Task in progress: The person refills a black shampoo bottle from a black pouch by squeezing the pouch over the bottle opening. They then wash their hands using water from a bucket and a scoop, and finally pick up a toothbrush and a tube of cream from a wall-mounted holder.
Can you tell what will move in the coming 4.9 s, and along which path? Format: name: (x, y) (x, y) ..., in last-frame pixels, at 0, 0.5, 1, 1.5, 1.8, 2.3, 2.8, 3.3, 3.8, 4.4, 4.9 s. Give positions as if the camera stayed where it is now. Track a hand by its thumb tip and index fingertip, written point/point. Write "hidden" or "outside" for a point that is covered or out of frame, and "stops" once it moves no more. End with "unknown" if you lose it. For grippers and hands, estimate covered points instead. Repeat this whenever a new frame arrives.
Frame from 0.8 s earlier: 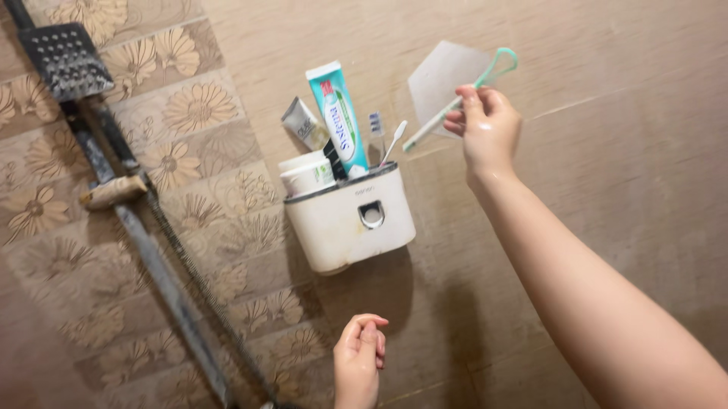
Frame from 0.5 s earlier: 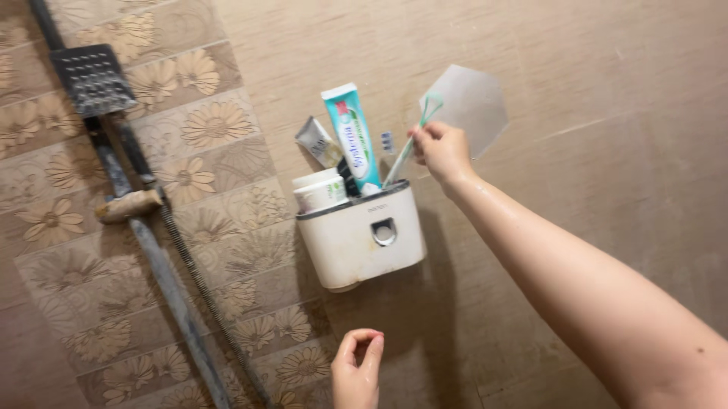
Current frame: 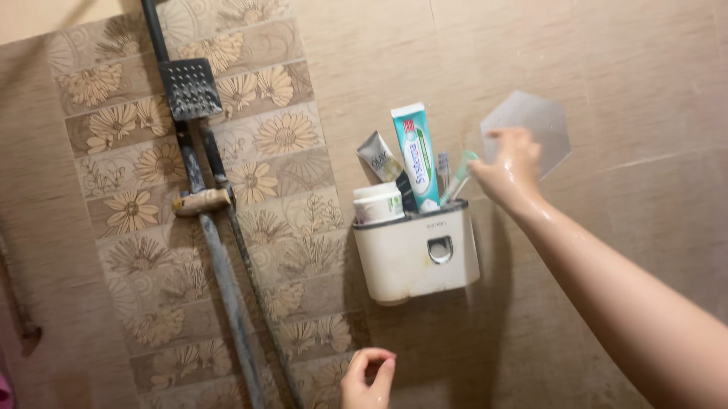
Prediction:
teal Systema toothpaste tube: (417, 157) (379, 166) (365, 167) (250, 188) stops
silver and black Olay tube: (387, 168) (387, 168) (387, 168) (361, 177) (361, 169) (343, 103) (344, 147) (348, 141) (335, 158) (261, 188) (261, 197)
white cream jar: (378, 204) (378, 204) (378, 204) (378, 204) (378, 204) (378, 204) (378, 204) (378, 204) (365, 206) (350, 207) (337, 184)
left hand: (390, 362)/(389, 360) (386, 355)/(385, 355) (387, 352)/(387, 351) (374, 341)/(375, 340) (347, 326)/(348, 325) (329, 168)/(313, 153) (340, 178)/(344, 173) (344, 174)/(346, 168) (328, 185)/(330, 183) (278, 201)/(278, 198) (282, 196)/(291, 199)
right hand: (473, 166)/(487, 143) (399, 166)/(405, 153) (419, 164)/(417, 157) (357, 160)/(354, 141) (366, 166)/(369, 158) (341, 80)/(343, 79) (331, 126)/(340, 128) (329, 123)/(338, 127) (317, 142)/(329, 144) (321, 216)/(361, 191) (325, 219)/(322, 157)

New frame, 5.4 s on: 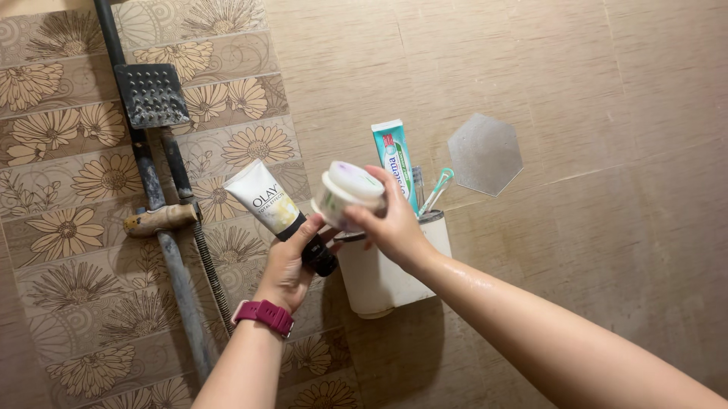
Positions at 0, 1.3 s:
silver and black Olay tube: (280, 216) outside
left hand: (313, 216)/(323, 211) outside
right hand: (349, 215)/(367, 168) outside

